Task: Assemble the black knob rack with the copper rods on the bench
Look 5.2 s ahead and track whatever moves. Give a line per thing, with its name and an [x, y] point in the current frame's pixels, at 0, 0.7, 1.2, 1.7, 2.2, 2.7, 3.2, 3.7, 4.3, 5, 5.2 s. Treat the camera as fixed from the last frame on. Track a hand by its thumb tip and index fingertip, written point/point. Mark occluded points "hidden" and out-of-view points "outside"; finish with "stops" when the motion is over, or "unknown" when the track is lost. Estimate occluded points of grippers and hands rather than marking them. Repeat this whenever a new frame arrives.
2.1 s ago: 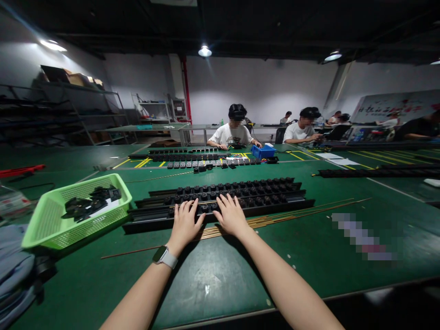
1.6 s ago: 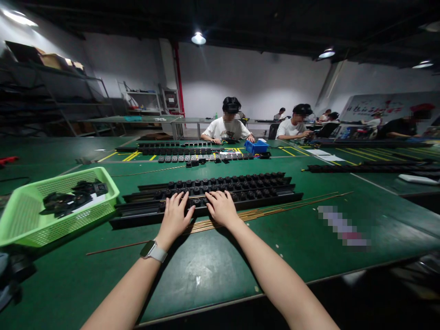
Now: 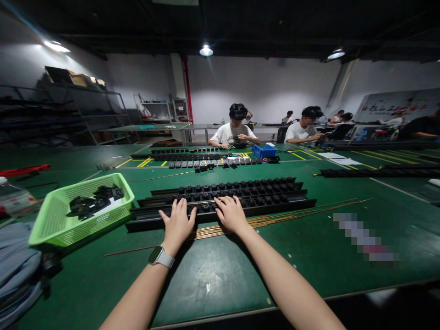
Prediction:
left hand: [194, 208]/[188, 198] [199, 211]/[195, 198] [204, 214]/[200, 200] [204, 217]/[199, 200] [203, 217]/[199, 200] [203, 216]/[199, 199] [203, 216]/[199, 199] [198, 219]/[199, 200] [199, 219]/[201, 201] [189, 208]/[172, 198] [190, 209]/[179, 198]

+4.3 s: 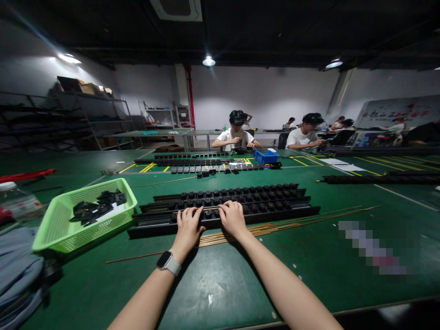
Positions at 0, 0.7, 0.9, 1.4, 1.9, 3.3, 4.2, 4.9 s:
left hand: [201, 226]/[204, 207] [191, 214]/[175, 203] [192, 215]/[182, 203] [187, 212]/[187, 209] stops

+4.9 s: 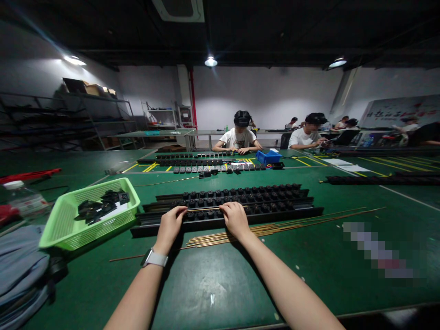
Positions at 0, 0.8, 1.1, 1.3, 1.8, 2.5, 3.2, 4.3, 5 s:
left hand: [186, 211]/[188, 209] [186, 212]/[191, 210] [186, 211]/[191, 210] [186, 211]/[190, 210] [186, 211]/[190, 209] [186, 208]/[189, 206] [187, 211]/[190, 210] [202, 218]/[194, 205] [203, 218]/[197, 204]

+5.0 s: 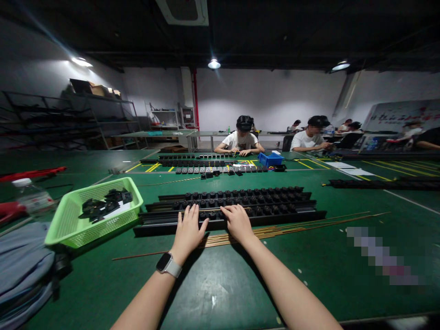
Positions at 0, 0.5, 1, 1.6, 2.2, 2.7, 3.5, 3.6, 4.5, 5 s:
right hand: [229, 216]/[219, 208] [228, 217]/[220, 208] [209, 221]/[209, 206] [218, 217]/[219, 204] [225, 213]/[227, 203] [227, 216]/[229, 205] [234, 189]/[237, 184] [236, 187]/[238, 185] [225, 210]/[226, 196] [222, 220]/[221, 207]

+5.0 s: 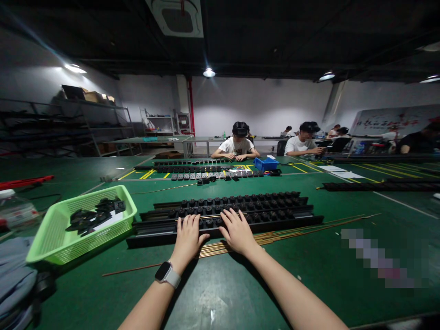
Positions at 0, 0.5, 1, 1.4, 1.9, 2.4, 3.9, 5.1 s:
left hand: [206, 232]/[201, 216] [206, 232]/[202, 216] [205, 227]/[196, 212] [205, 227]/[198, 211] [209, 233]/[203, 216] [208, 234]/[203, 215] [202, 226]/[193, 212] [203, 232]/[205, 215]
right hand: [220, 228]/[219, 214] [220, 226]/[219, 212] [220, 227]/[218, 214] [220, 227]/[218, 214] [213, 231]/[212, 213] [215, 229]/[215, 213] [225, 226]/[224, 213] [204, 231]/[205, 214]

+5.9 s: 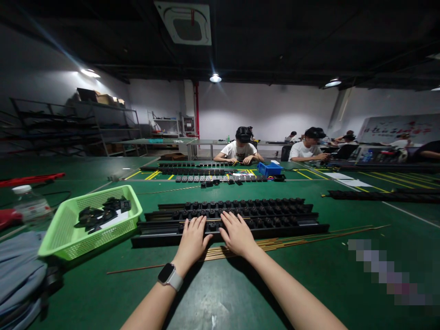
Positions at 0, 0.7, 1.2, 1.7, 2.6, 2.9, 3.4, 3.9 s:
left hand: [209, 233]/[208, 218] [209, 233]/[207, 217] [203, 226]/[195, 212] [202, 228]/[192, 215] [210, 235]/[207, 217] stops
right hand: [220, 230]/[220, 216] [227, 230]/[224, 216] [228, 228]/[223, 218] [228, 228]/[223, 218] [229, 228]/[223, 218] [212, 232]/[210, 217] [210, 231]/[209, 216] [220, 231]/[218, 217]

